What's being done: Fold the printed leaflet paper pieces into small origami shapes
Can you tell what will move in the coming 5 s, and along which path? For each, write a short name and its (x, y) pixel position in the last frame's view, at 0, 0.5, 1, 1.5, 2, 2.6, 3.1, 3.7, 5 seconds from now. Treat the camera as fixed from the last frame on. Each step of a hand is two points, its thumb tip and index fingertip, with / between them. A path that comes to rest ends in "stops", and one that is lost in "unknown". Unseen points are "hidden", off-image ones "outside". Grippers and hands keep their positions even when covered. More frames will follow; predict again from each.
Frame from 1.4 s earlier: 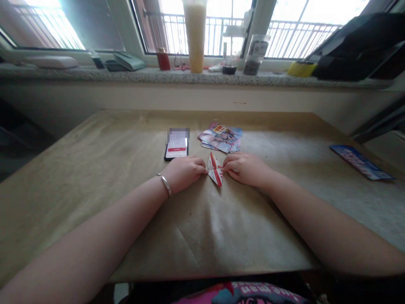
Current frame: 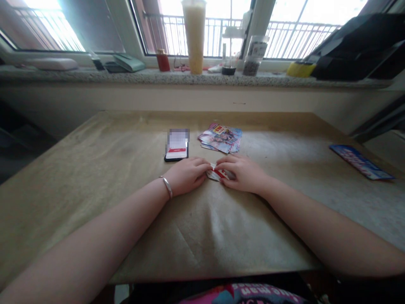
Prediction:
left hand: (206, 176)/(214, 171) (204, 173)/(203, 175) (205, 170)/(206, 167) (207, 175)/(207, 170) (207, 171)/(210, 165) (205, 166)/(207, 164) (207, 171)/(211, 174) (203, 172)/(208, 175) (203, 174)/(210, 174)
right hand: (222, 180)/(215, 172) (220, 178)/(220, 176) (218, 179)/(216, 168) (217, 181)/(216, 168) (220, 176)/(216, 162) (221, 168)/(220, 168) (223, 174)/(219, 176) (219, 179)/(214, 179) (220, 173)/(216, 171)

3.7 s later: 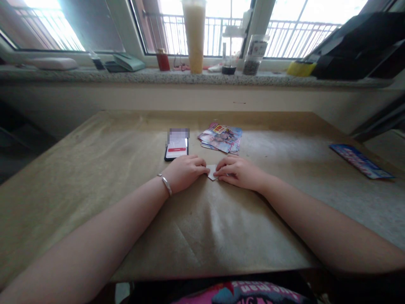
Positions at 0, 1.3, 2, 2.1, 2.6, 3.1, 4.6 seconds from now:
right hand: (219, 178)/(214, 178) (219, 172)/(216, 171) (220, 169)/(225, 170) (219, 168)/(222, 165) (219, 170)/(218, 161) (221, 167)/(220, 164) (217, 169)/(217, 170)

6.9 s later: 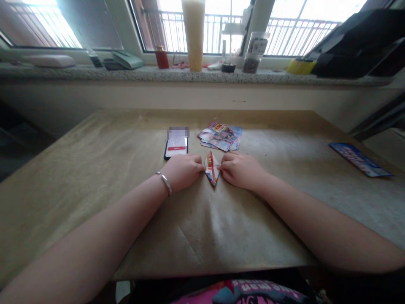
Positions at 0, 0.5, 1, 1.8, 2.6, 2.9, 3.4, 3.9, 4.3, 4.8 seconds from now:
left hand: (199, 171)/(204, 173) (198, 170)/(207, 171) (202, 171)/(212, 173) (199, 178)/(210, 169) (189, 170)/(187, 173) (192, 169)/(187, 172) (205, 172)/(201, 174) (206, 172)/(209, 170) (211, 172)/(206, 172) (209, 171)/(205, 171)
right hand: (222, 171)/(219, 171) (212, 184)/(221, 171) (224, 175)/(212, 166) (227, 166)/(220, 168) (237, 165)/(233, 169) (229, 169)/(229, 168) (219, 173)/(214, 171) (216, 172)/(214, 171) (216, 170)/(218, 172) (215, 172)/(214, 171)

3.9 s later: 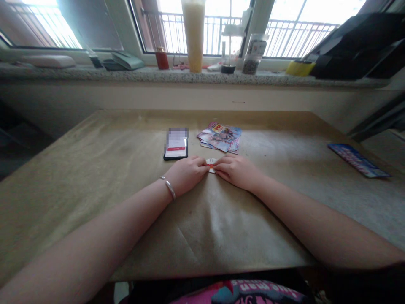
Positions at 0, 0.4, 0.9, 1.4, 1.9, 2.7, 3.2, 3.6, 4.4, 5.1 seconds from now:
right hand: (215, 172)/(214, 172) (216, 171)/(218, 172) (215, 173)/(214, 172) (212, 172)/(214, 172) (216, 170)/(218, 174) (218, 171)/(217, 173) (218, 170)/(216, 173) (218, 170)/(217, 173) (220, 172)/(217, 174) (224, 174)/(220, 176)

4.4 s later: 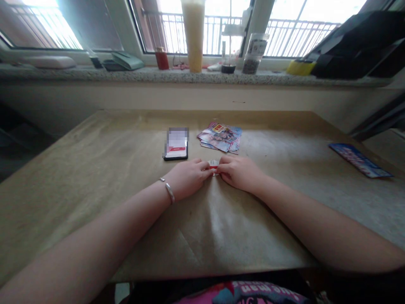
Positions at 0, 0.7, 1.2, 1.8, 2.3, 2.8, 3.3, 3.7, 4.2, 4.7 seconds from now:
left hand: (206, 177)/(214, 173) (200, 175)/(208, 175) (194, 174)/(203, 177) (197, 174)/(200, 176) (207, 176)/(213, 174) (205, 175)/(212, 172) (210, 181)/(214, 170) (207, 187)/(214, 172) (199, 173)/(212, 173) (206, 175)/(209, 175)

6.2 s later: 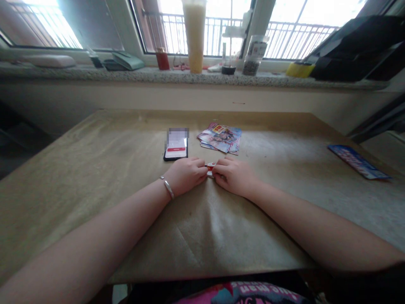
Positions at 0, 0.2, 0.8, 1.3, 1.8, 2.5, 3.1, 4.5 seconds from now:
left hand: (208, 175)/(201, 176) (207, 175)/(202, 176) (207, 178)/(209, 175) (208, 178)/(215, 174) (208, 178)/(214, 175) (208, 178)/(208, 179) (210, 178)/(215, 173) (210, 176)/(214, 175)

